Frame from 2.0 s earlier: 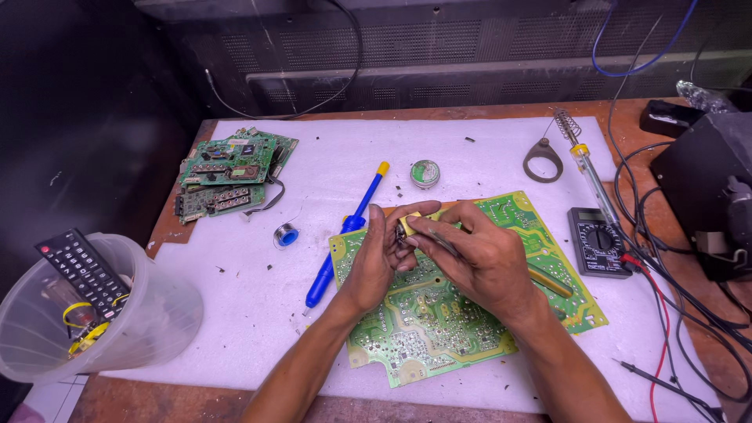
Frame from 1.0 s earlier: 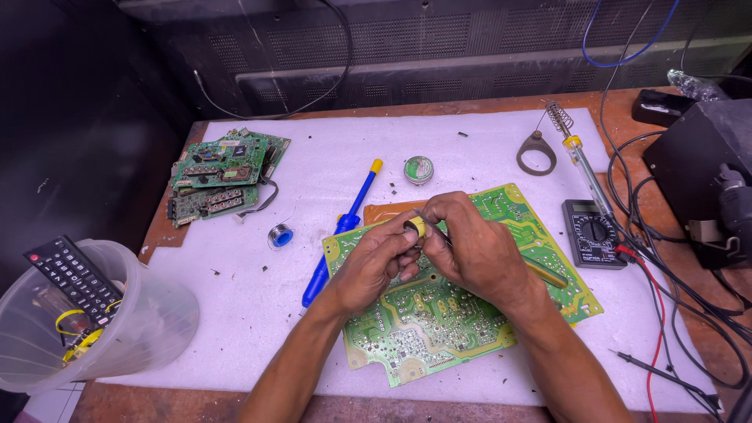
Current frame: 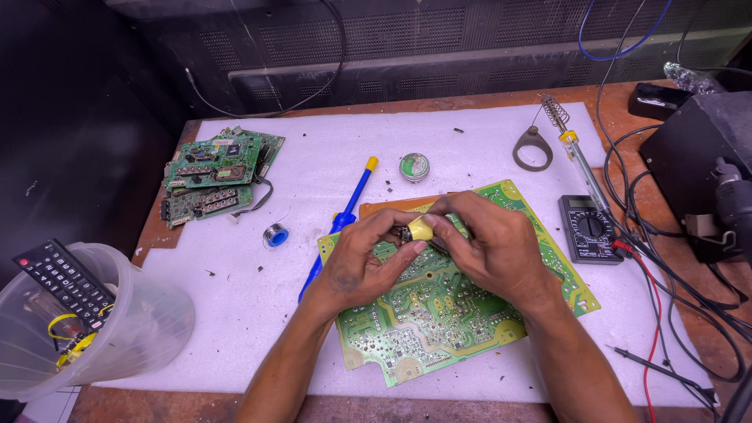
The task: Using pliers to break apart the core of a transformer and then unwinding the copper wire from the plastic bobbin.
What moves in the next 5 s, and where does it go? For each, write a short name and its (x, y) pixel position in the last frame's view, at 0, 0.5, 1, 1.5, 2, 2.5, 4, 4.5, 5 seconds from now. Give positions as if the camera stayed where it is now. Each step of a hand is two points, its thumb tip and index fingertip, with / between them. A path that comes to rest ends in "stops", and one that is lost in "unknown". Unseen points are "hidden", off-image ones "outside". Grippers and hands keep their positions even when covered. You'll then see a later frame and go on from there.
small yellow-taped transformer bobbin: (415, 230) (384, 193) (370, 190) (345, 174) (381, 188) (402, 205) (417, 220) (420, 219) (414, 230)
screwdriver with black and yellow handle: hidden (490, 261) (493, 259) (466, 296) (450, 289) stops
long strip of yellow tape: hidden (409, 215) (406, 211) (394, 233) (406, 257) stops
left hand: (423, 246)/(420, 218) (392, 207)/(385, 184) (367, 194)/(372, 176) (336, 181)/(342, 165) (373, 192)/(380, 177) (390, 208)/(405, 196) (420, 237)/(414, 213) (421, 228)/(418, 223) (404, 227)/(402, 222)
right hand: (432, 218)/(431, 213) (438, 238)/(435, 236) (442, 232)/(444, 233) (415, 266)/(419, 249) (514, 350)/(529, 371) (601, 394)/outside (429, 223)/(421, 208) (428, 223)/(420, 207) (419, 238)/(410, 212)

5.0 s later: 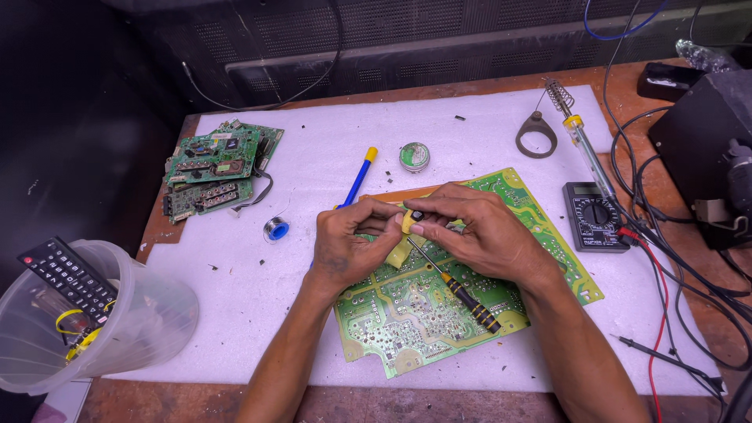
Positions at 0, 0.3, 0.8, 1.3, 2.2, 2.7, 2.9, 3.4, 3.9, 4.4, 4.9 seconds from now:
small yellow-taped transformer bobbin: (410, 221) (413, 218) (412, 220) (408, 220) (404, 231) (415, 231) (426, 200) (421, 201) (398, 195) (425, 231) (420, 233)
short piece of yellow tape: hidden hidden hidden (395, 214) (380, 204) (375, 198) (385, 208) (409, 233) (434, 259) (464, 248) (457, 253)
left hand: (400, 218)/(399, 213) (405, 225)/(401, 217) (400, 223)/(405, 218) (392, 218)/(394, 217) (369, 199)/(378, 209) (368, 195)/(367, 201) (402, 239)/(402, 242) (403, 243)/(403, 196) (392, 204)/(390, 181) (420, 239)/(422, 219) (412, 239)/(414, 221)
right hand: (415, 229)/(406, 203) (415, 228)/(404, 203) (414, 231)/(408, 208) (418, 228)/(402, 204) (417, 243)/(407, 229) (420, 240)/(401, 218) (435, 206)/(423, 183) (429, 204)/(421, 179) (413, 235)/(408, 182) (437, 190)/(428, 172) (434, 196)/(416, 175)

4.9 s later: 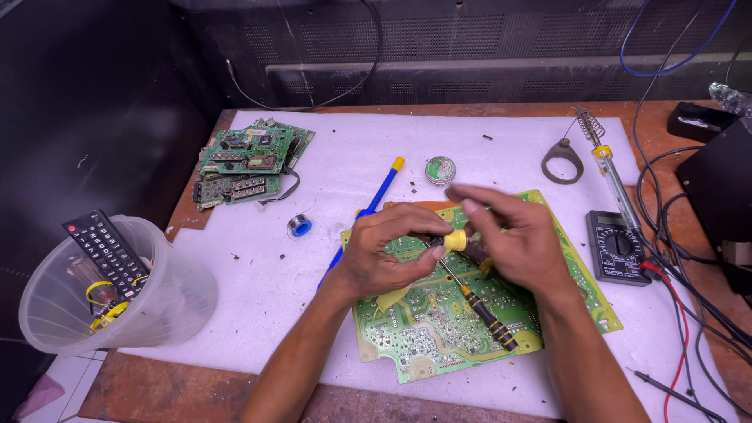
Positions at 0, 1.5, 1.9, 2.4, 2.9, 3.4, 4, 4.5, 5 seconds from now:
small yellow-taped transformer bobbin: (454, 241) (441, 240) (389, 180) (412, 198) (415, 205) (417, 204) (446, 257) (452, 257) (424, 257)
short piece of yellow tape: (485, 266) hidden (456, 248) (497, 249) (503, 237) (482, 248) (485, 233) (487, 222) hidden
left hand: (445, 246)/(449, 229) (436, 253)/(445, 234) (387, 193)/(381, 178) (408, 209)/(405, 193) (407, 215)/(411, 197) (411, 212)/(411, 194) (437, 262)/(437, 205) (449, 262)/(472, 219) (420, 244)/(442, 247)
right hand: (468, 208)/(452, 186) (453, 222)/(440, 205) (442, 253)/(425, 252) (468, 259)/(463, 269) (480, 231)/(481, 242) (457, 251)/(449, 257) (487, 195)/(473, 194) (487, 205)/(468, 210) (474, 202)/(460, 194)

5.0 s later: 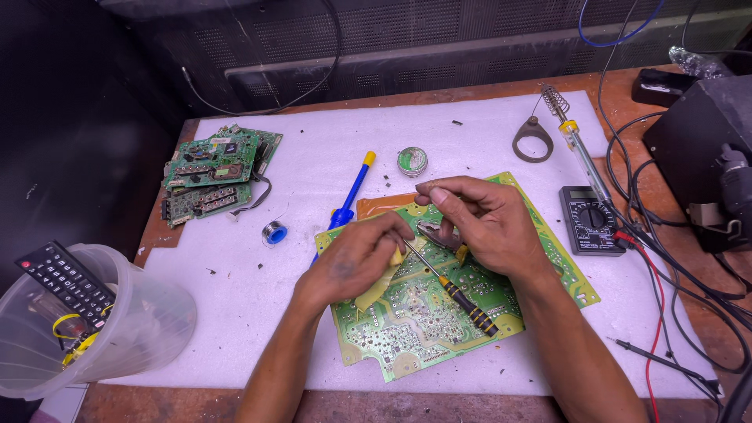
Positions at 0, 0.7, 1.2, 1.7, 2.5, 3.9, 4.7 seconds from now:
small yellow-taped transformer bobbin: (396, 254) (417, 272) stops
thin copper wire: (419, 197) (411, 212) (410, 223) (409, 235) hidden hidden (398, 211)
left hand: (387, 242)/(410, 242) (399, 220)/(417, 211) (402, 222)/(405, 216) (406, 222)/(409, 213) (417, 265)/(414, 247) (413, 243)/(386, 245) (397, 209)/(396, 196)
right hand: (434, 195)/(419, 188) (427, 211)/(411, 210) (427, 259)/(408, 269) (427, 240)/(404, 236) (431, 270)/(392, 258) (384, 254)/(379, 253) (413, 225)/(400, 213)

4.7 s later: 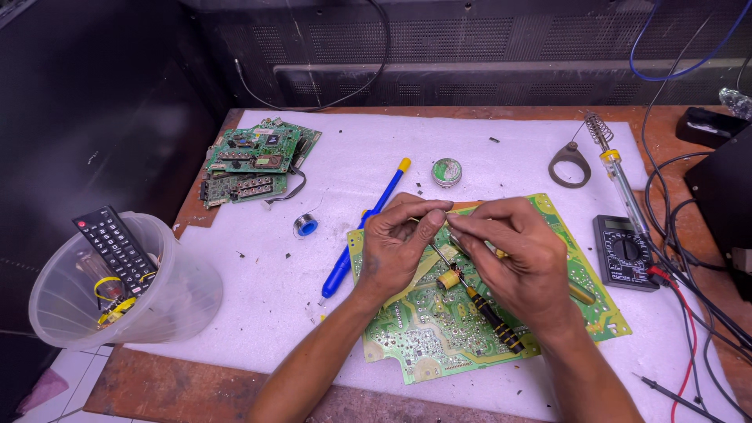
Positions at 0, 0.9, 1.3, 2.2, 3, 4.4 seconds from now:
small yellow-taped transformer bobbin: (448, 280) (448, 280) (448, 280) (448, 280) (448, 280) (436, 252)
thin copper wire: (447, 216) (460, 207) (466, 202) (452, 219) hidden hidden
left hand: (443, 214)/(443, 201) (434, 216)/(453, 186) (450, 224)/(459, 198) (443, 213)/(444, 199) (416, 218)/(415, 203) (438, 267)/(440, 234)
right hand: (462, 230)/(452, 217) (434, 235)/(427, 217) (479, 213)/(476, 197) (465, 216)/(464, 198) (455, 235)/(457, 218) (453, 265)/(447, 245)

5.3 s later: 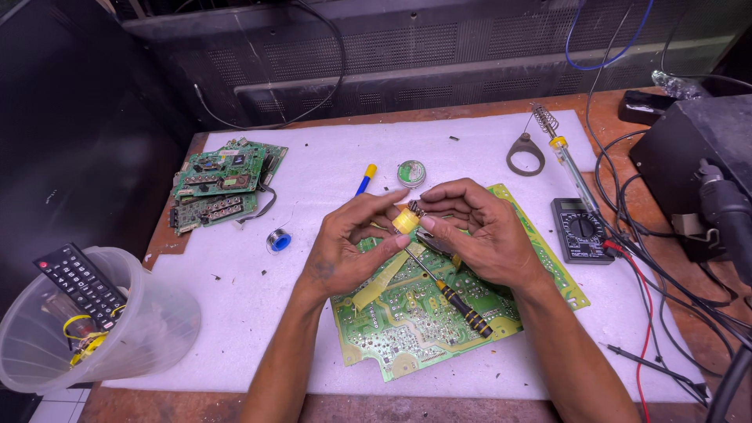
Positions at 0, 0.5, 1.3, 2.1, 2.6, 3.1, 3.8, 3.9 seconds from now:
small yellow-taped transformer bobbin: (407, 219) (404, 218) (378, 191) (384, 195) (383, 194) (398, 206) (385, 196) (383, 197)
screwdriver with black and yellow handle: (444, 288) (444, 288) (448, 292) (445, 258) (443, 258) (450, 265) stops
left hand: (406, 241)/(403, 195) (413, 230)/(398, 202) (370, 195)/(378, 179) (373, 195)/(384, 180) (374, 193)/(381, 169) (389, 206)/(394, 176) (375, 198)/(382, 176) (374, 199)/(381, 177)
right hand: (429, 225)/(427, 197) (410, 227)/(411, 196) (421, 268)/(410, 248) (412, 220)/(393, 188) (410, 221)/(392, 191) (411, 216)/(393, 190) (411, 229)/(397, 199) (410, 229)/(396, 201)

